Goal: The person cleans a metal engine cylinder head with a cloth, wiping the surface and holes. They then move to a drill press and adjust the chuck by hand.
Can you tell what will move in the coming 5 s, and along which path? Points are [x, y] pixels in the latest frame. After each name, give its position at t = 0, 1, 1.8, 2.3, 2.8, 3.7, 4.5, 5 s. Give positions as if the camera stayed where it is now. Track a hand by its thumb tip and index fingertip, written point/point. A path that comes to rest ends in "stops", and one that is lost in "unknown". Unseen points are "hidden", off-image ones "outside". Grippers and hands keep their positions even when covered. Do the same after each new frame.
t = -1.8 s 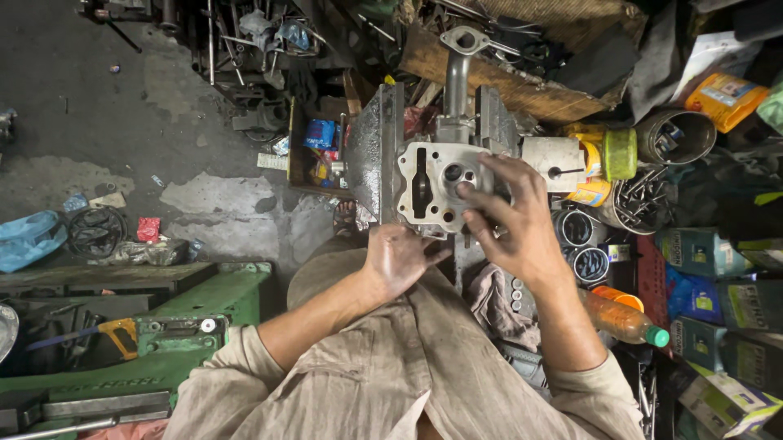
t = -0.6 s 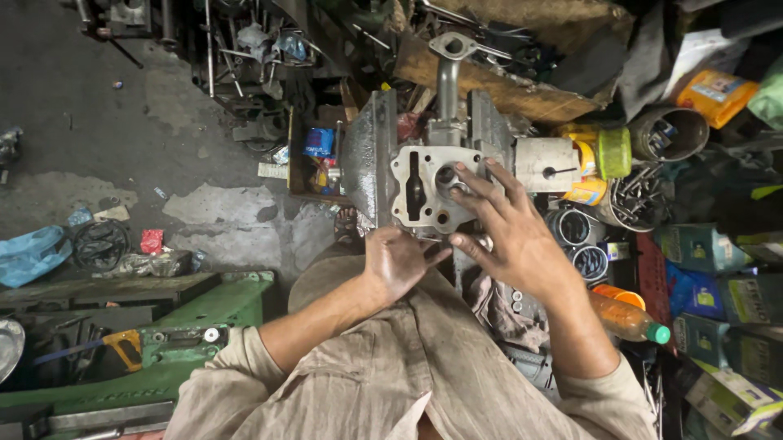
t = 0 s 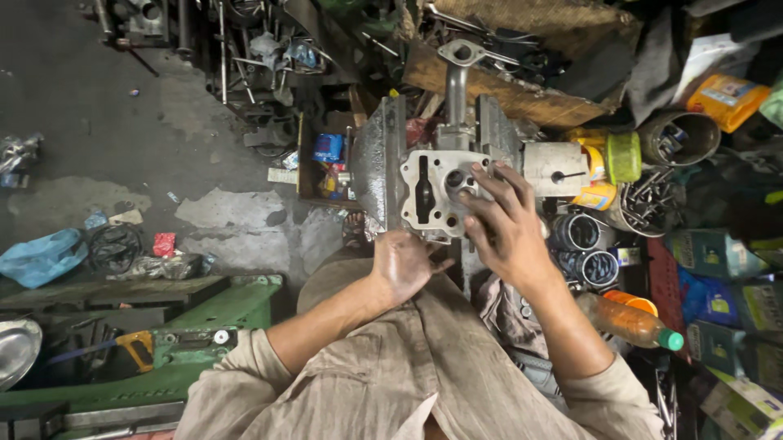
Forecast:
left hand: [408, 234]/[417, 238] [411, 232]/[418, 232] [409, 233]/[392, 259] [413, 240]/[412, 250] [414, 230]/[392, 257] [411, 247]/[399, 263] stops
right hand: [474, 215]/[470, 193] [474, 238]/[470, 195] [493, 228]/[503, 180] [481, 248]/[484, 196] [524, 211]/[534, 170] [485, 230]/[477, 194] [496, 219]/[478, 198] [499, 200]/[498, 172]

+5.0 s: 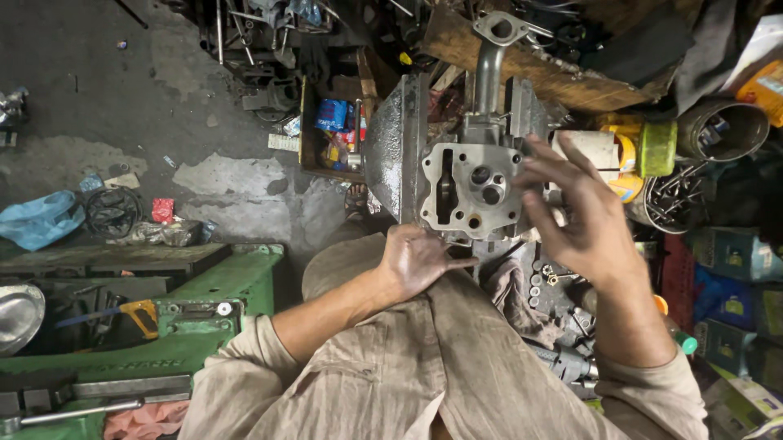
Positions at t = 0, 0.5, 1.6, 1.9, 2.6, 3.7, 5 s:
steel engine valve: [492, 193] [491, 190] [496, 186] [701, 121] [575, 156] [580, 147] [580, 147]
left hand: [424, 231]/[407, 248] [423, 231]/[407, 247] [425, 230]/[421, 244] [429, 226]/[439, 228] [360, 254]/[394, 244] [379, 123]/[378, 95] [342, 77]/outside
right hand: [525, 197]/[528, 167] [497, 214]/[494, 193] [492, 208]/[501, 178] [746, 102]/[778, 41] [603, 153]/[607, 140] [513, 233]/[477, 199] [494, 191]/[486, 142]

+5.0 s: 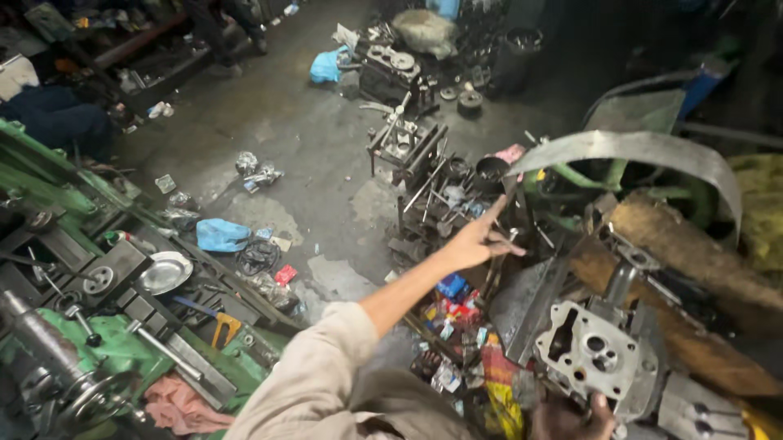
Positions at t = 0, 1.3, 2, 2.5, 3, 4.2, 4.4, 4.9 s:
metal engine cylinder head: [592, 358] [551, 377] [424, 325] [339, 309] [229, 228] [175, 126] [190, 107] [218, 39]
left hand: [508, 249]/[503, 193] [519, 291]/[538, 262] [423, 291]/[455, 280] [344, 291]/[372, 280] [245, 224]/[260, 209] [178, 128]/[194, 113] [185, 111]/[206, 99] [212, 40]/[238, 41]
right hand: [602, 390]/[604, 352] [567, 436]/[541, 384] [491, 394]/[456, 368] [440, 346]/[424, 343] [332, 246]/[326, 250] [263, 58]/[260, 63] [257, 57]/[255, 64] [268, 30]/[270, 36]

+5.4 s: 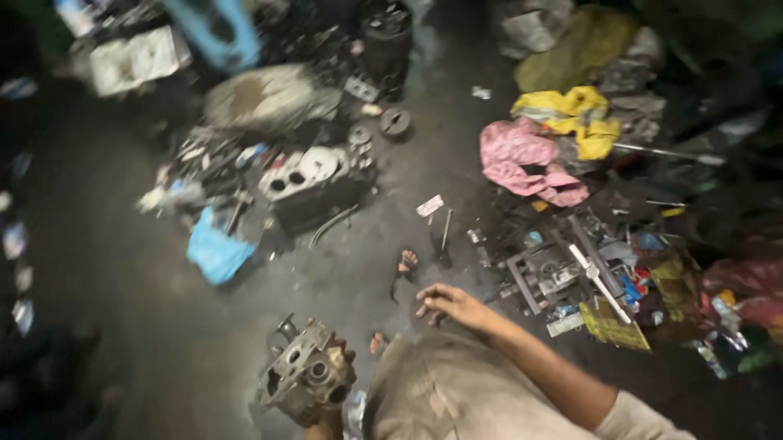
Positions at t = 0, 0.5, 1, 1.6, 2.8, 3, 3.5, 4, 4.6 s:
metal engine cylinder head: [306, 372] [393, 120] [438, 36] outside outside outside outside outside outside
left hand: [293, 347]/[336, 325] [362, 93]/[404, 101] [396, 14]/[424, 22] outside outside outside outside outside outside
right hand: [428, 301]/[420, 297] [473, 166]/[465, 168] [470, 29]/[449, 52] outside outside outside outside outside outside

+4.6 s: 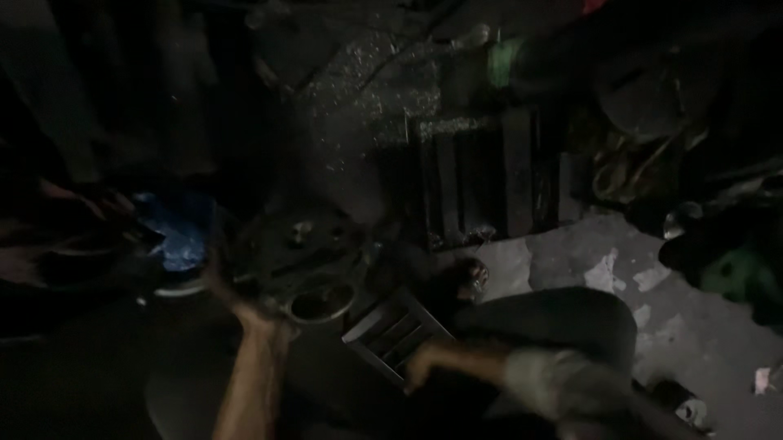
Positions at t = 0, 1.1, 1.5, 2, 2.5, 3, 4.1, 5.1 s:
metal engine cylinder head: [301, 259] hidden hidden hidden hidden [398, 156] stops
dark drill press vise: [492, 180] [498, 211] [490, 205] [508, 205] [497, 211] [514, 236] stops
thin steel drill bit: hidden hidden hidden hidden hidden [519, 239] [583, 230] [625, 220]
left hand: [210, 265]/[258, 227] [446, 201]/[423, 175] [456, 208]/[436, 154] [430, 159]/[417, 149] [430, 173]/[420, 163] [508, 235]/[516, 214] [560, 239]/[583, 226] [612, 238]/[623, 229]
right hand: [404, 393]/[412, 385] [486, 258]/[491, 243] [485, 258]/[488, 244] [477, 264]/[479, 254] [471, 268]/[471, 257] [543, 263]/[540, 249] [596, 232]/[607, 230] [627, 217]/[638, 209]

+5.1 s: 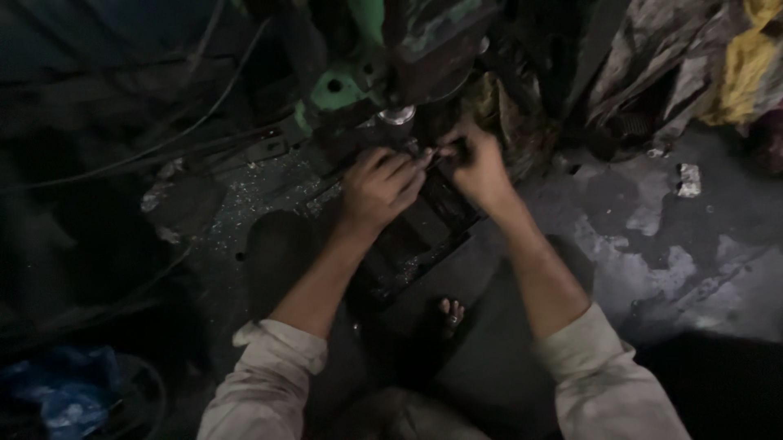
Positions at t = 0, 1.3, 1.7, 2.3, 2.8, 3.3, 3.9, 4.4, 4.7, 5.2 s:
dark drill press vise: [410, 238] [410, 238] [410, 238] [410, 238] [410, 238] [410, 238] [406, 212] [400, 213] [396, 216] [382, 225]
metal drill chuck: [396, 120] [396, 120] [398, 115] [411, 111] [400, 116] [393, 118] [393, 118] hidden hidden hidden
thin steel drill bit: [433, 154] [408, 163] [413, 165] hidden hidden [401, 201] [401, 227] [387, 245] [373, 242] [373, 242]
left hand: [420, 171]/[420, 158] [402, 169]/[389, 166] [421, 154]/[414, 106] [421, 149]/[425, 111] [388, 133]/[389, 124] [402, 206]/[410, 193] [401, 227]/[404, 224] [389, 246]/[383, 237] [364, 233]/[357, 228] [314, 225]/[307, 223]
right hand: [453, 156]/[445, 142] [426, 165]/[419, 163] [429, 163]/[427, 149] [475, 104]/[492, 60] [454, 105]/[433, 94] [474, 149]/[473, 134] [464, 194]/[476, 193] [470, 199]/[469, 196] [451, 205]/[455, 192] [416, 202]/[416, 192]

